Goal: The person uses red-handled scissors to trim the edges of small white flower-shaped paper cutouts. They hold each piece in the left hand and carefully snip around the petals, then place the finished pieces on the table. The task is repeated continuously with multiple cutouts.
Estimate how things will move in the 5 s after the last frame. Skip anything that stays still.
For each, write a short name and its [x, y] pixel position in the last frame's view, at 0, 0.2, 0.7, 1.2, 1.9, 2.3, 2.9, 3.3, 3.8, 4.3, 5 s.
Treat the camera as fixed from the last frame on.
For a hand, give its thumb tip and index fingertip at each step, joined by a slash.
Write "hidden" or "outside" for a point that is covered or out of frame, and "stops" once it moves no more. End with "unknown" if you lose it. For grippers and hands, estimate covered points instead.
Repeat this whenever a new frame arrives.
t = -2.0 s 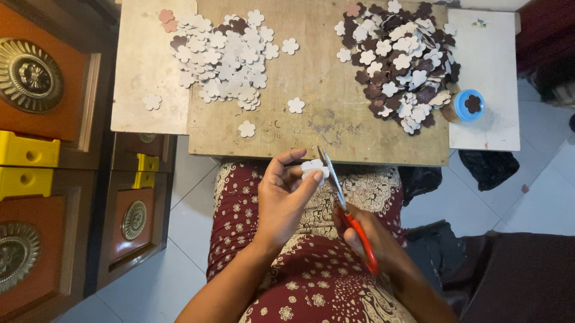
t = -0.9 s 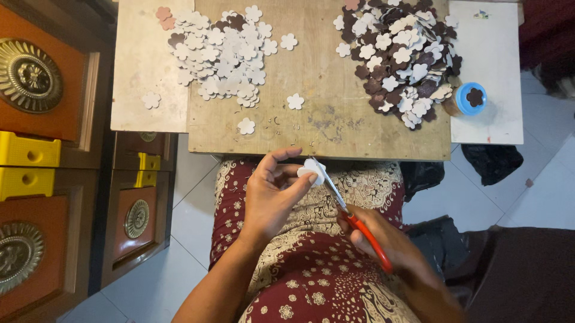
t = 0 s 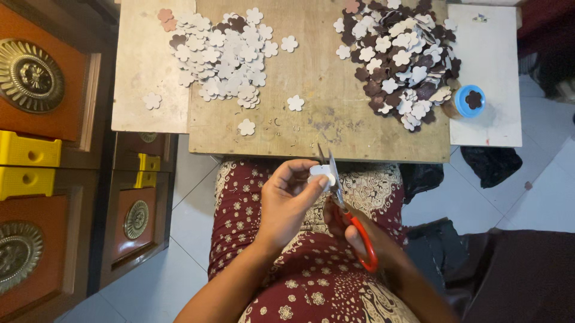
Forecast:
white paper flower cutout: [323, 176] [329, 176] [327, 177] [324, 177] [320, 182] [319, 183] [316, 180] [308, 176] [312, 173] stops
left hand: [323, 179]/[317, 166] [327, 181]/[322, 173] [328, 182]/[322, 174] [323, 182]/[318, 172] [320, 182]/[322, 171] [321, 183]/[322, 172] [316, 181]/[315, 170] [312, 175]/[311, 165] [315, 177]/[305, 163] stops
right hand: [358, 232]/[328, 214] [353, 230]/[325, 218] [349, 231]/[331, 224] [351, 234]/[334, 226] [356, 232]/[330, 210] [355, 233]/[332, 205] [360, 235]/[344, 231] [356, 235]/[335, 225] [353, 229]/[328, 217] [346, 229]/[326, 211] [348, 227]/[334, 224]

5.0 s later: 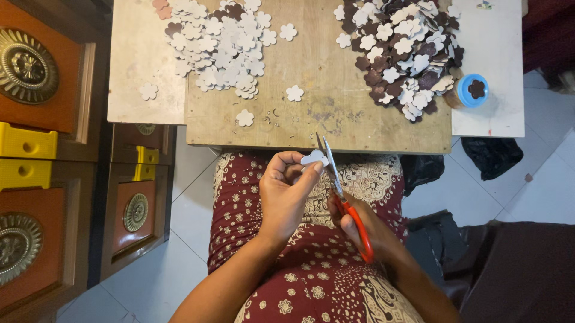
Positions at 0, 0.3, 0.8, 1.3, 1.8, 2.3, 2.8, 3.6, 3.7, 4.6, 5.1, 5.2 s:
white paper flower cutout: [314, 161] [314, 160] [315, 162] [314, 162] [312, 162] [313, 161] [317, 163] [330, 166] [329, 166] [322, 171] stops
left hand: [316, 167]/[305, 159] [315, 167]/[304, 158] [317, 168]/[311, 157] [316, 167]/[310, 157] [312, 167]/[307, 153] [305, 161]/[300, 150] [316, 168]/[312, 153] [322, 168]/[324, 166] stops
right hand: [347, 219]/[334, 216] [349, 220]/[337, 216] [351, 223]/[329, 205] [353, 223]/[337, 214] [355, 226]/[347, 223] [352, 226]/[349, 227] [351, 220]/[332, 212] [351, 218]/[330, 212] [352, 220]/[334, 214] [351, 221]/[325, 207] [355, 223]/[330, 202] [354, 222]/[334, 214]

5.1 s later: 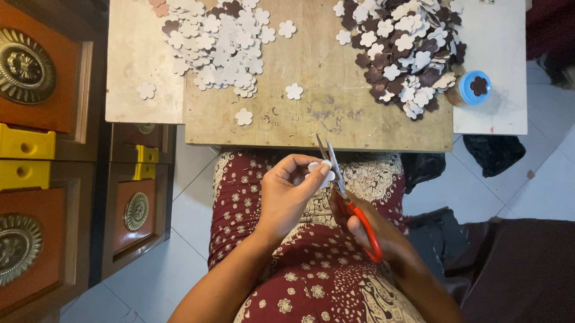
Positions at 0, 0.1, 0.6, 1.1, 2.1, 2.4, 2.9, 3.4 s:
left hand: [324, 169]/[323, 164] [321, 169]/[321, 163] [321, 171]/[319, 165] [320, 172]/[319, 167] [319, 173]/[316, 168] [320, 176]/[316, 170] [319, 176]/[316, 170] [321, 171]/[315, 152]
right hand: [356, 223]/[331, 201] [355, 221]/[335, 213] [357, 224]/[333, 195] [358, 224]/[338, 217] [356, 225]/[332, 197] [355, 226]/[332, 208] [358, 228]/[338, 218] [357, 222]/[339, 216]

